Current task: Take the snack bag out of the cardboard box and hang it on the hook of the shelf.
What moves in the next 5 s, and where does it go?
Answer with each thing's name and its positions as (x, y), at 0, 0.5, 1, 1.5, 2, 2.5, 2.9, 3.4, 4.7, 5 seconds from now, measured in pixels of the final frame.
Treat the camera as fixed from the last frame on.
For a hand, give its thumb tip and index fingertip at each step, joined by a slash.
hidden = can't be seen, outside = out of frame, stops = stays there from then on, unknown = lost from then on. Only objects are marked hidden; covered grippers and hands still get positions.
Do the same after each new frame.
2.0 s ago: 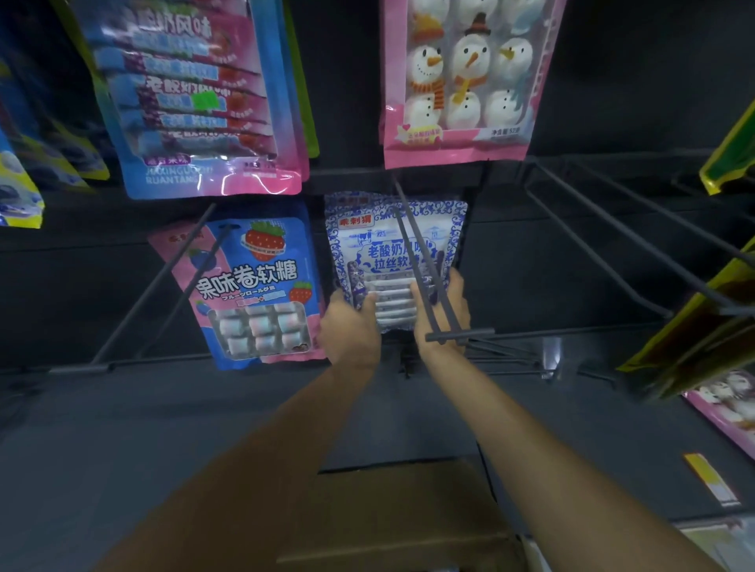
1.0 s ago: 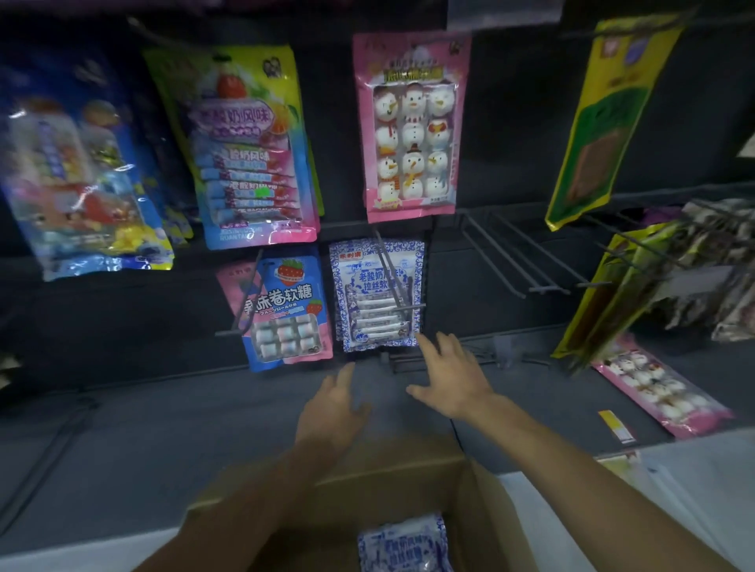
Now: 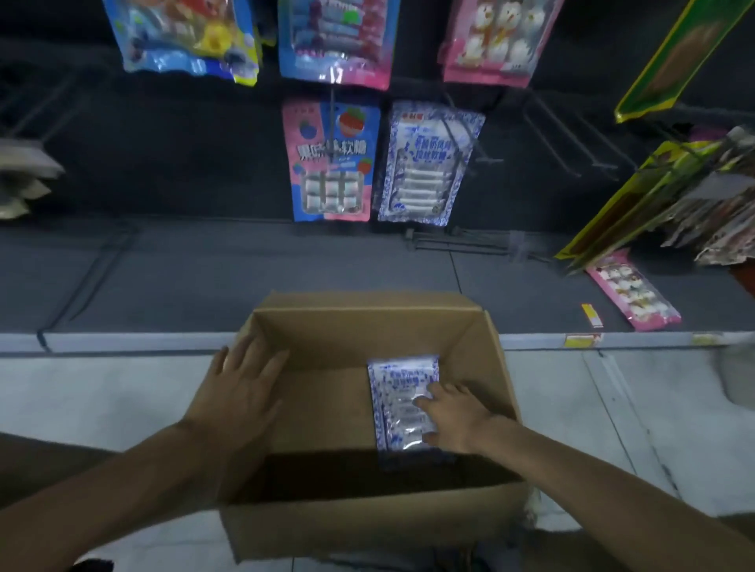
blue and white patterned snack bag: (406, 408) (420, 408) (427, 416) (437, 403) (411, 363) (399, 371) (388, 356) (386, 303) (358, 320) (402, 302)
left hand: (283, 393)/(279, 356) (267, 430)/(267, 398) (264, 427)/(254, 418) (280, 401)/(273, 393) (379, 318)/(393, 335) (425, 358)/(426, 335) (388, 327)/(389, 318) (376, 289)/(382, 286) (368, 281)/(394, 295) (385, 256)/(385, 281)
right hand: (423, 433)/(416, 395) (387, 437)/(376, 430) (387, 433)/(368, 429) (426, 397)/(423, 404) (444, 338)/(419, 341) (427, 335)/(422, 316) (434, 309)/(446, 260) (463, 272)/(445, 283) (481, 243)/(445, 257) (483, 223)/(470, 231)

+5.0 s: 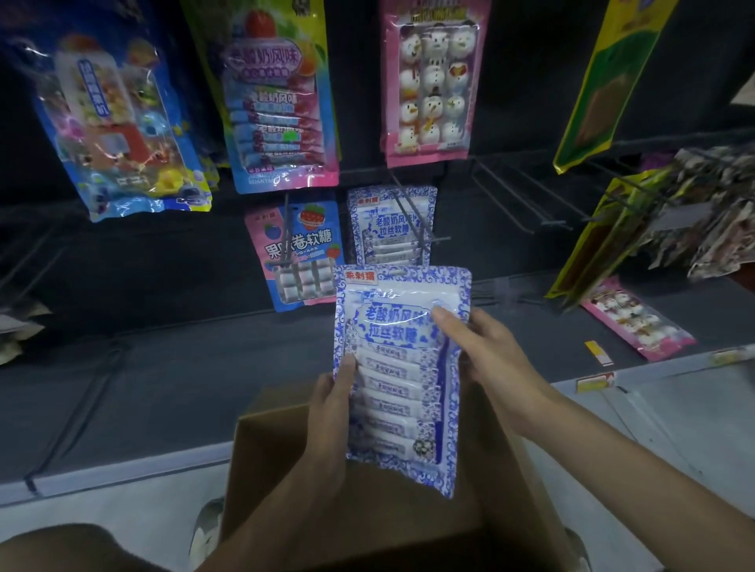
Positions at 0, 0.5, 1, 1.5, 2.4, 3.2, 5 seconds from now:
blue and white patterned snack bag: (399, 372) (426, 345) (425, 339) (427, 319) (421, 324) (426, 319) (398, 232)
left hand: (351, 351)/(360, 371) (387, 329)/(387, 333) (407, 257)/(375, 273) (407, 244)/(374, 261) (415, 306)/(396, 303) (413, 319)/(384, 299) (377, 225)/(343, 218)
right hand: (436, 309)/(429, 314) (460, 300)/(448, 296) (451, 286)/(450, 296) (461, 280)/(449, 280) (450, 278)/(445, 286) (440, 299)/(458, 296) unknown

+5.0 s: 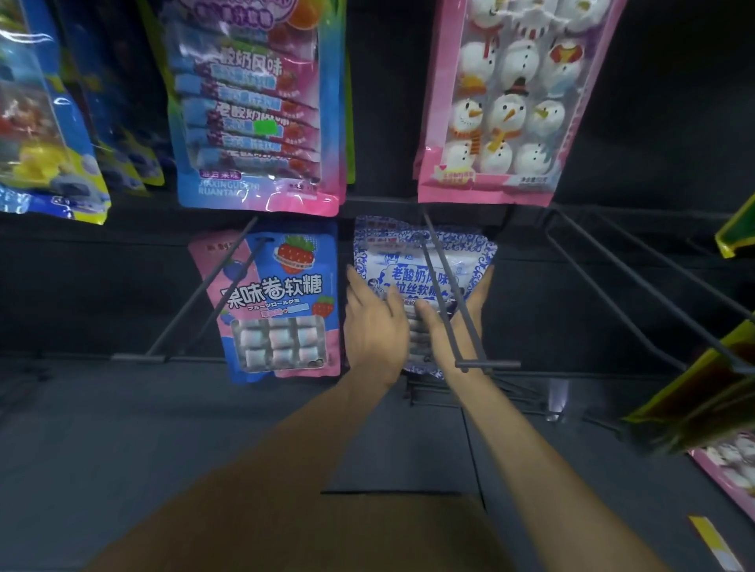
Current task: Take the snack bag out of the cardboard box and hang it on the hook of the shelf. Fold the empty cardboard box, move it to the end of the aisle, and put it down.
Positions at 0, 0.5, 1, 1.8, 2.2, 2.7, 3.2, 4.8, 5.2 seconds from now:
brown cardboard box: (389, 537) (389, 537) (389, 537) (389, 537) (389, 537) (389, 537) (389, 537) outside outside
left hand: (391, 282)/(344, 263) (388, 290)/(352, 278) (388, 303)/(359, 301) (272, 357)/(244, 346) (242, 279)/(221, 265) (241, 290)/(229, 276) (212, 385)/(202, 343) outside unknown

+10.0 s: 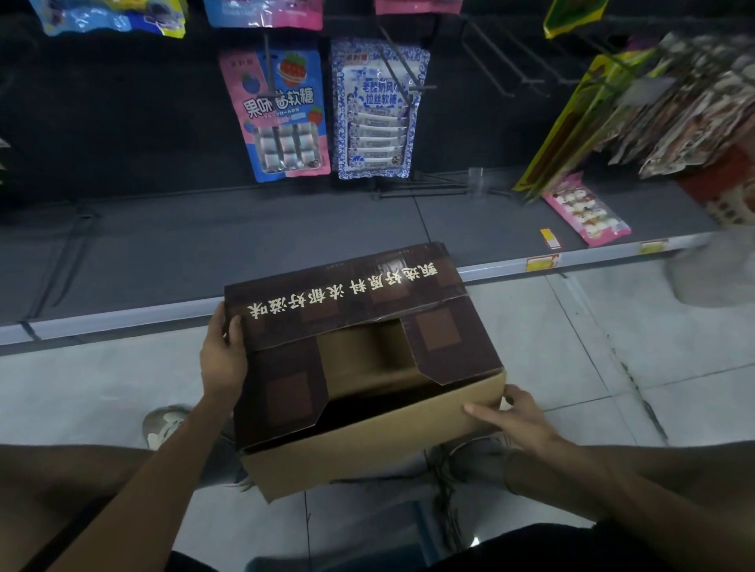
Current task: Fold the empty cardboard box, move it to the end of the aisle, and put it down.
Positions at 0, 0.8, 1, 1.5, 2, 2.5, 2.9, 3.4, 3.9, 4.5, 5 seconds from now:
brown cardboard box: (366, 366) (359, 346) (355, 340) (358, 341) (358, 336) (332, 308) (97, 209) hidden hidden hidden hidden
left hand: (234, 318)/(227, 304) (239, 321)/(237, 311) (237, 320)/(233, 312) (236, 341)/(230, 327) (270, 335)/(242, 316) (236, 314)/(200, 294) outside unknown
right hand: (462, 410)/(486, 395) (491, 335)/(492, 369) (463, 319)/(500, 333) (445, 313)/(447, 299) (427, 300)/(431, 271) (404, 278)/(419, 250) (265, 144)/(288, 113) unknown

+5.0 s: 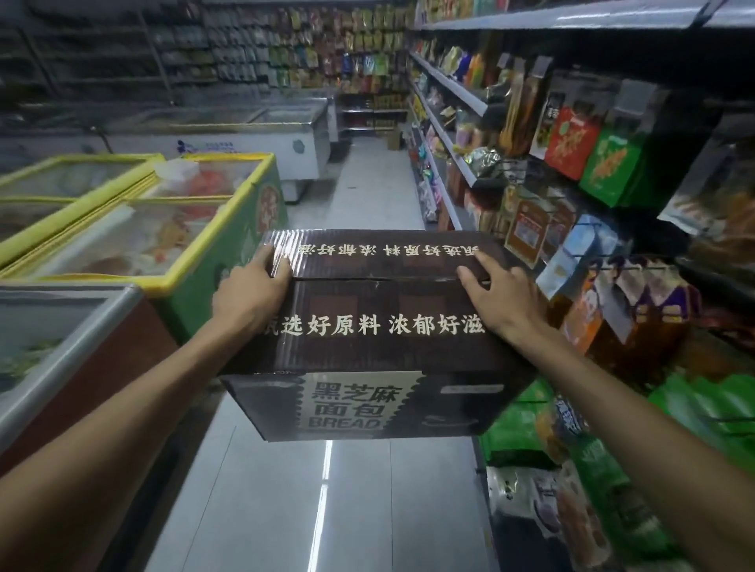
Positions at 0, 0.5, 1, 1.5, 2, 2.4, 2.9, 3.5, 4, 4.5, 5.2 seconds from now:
brown cardboard box: (377, 328) (365, 231) (354, 176) (360, 146) (349, 139) (350, 140) (362, 129) (361, 117) (370, 107) (374, 98) (374, 101)
left hand: (287, 257)/(276, 246) (300, 184)/(288, 181) (308, 139)/(299, 141) (325, 118)/(318, 120) (320, 120)/(312, 120) (327, 124)/(322, 125) (343, 117)/(338, 117) (343, 108)/(339, 107) (355, 98)/(352, 98) (361, 90)/(357, 89) (361, 96)/(357, 95)
right hand: (462, 266)/(479, 251) (411, 183)/(422, 176) (389, 137)/(399, 134) (387, 115)/(394, 115) (370, 117)/(376, 116) (371, 126)/(378, 126) (380, 121)/(385, 121) (377, 110)/(381, 110) (384, 102)/(389, 102) (387, 93)/(391, 93) (385, 99)/(389, 98)

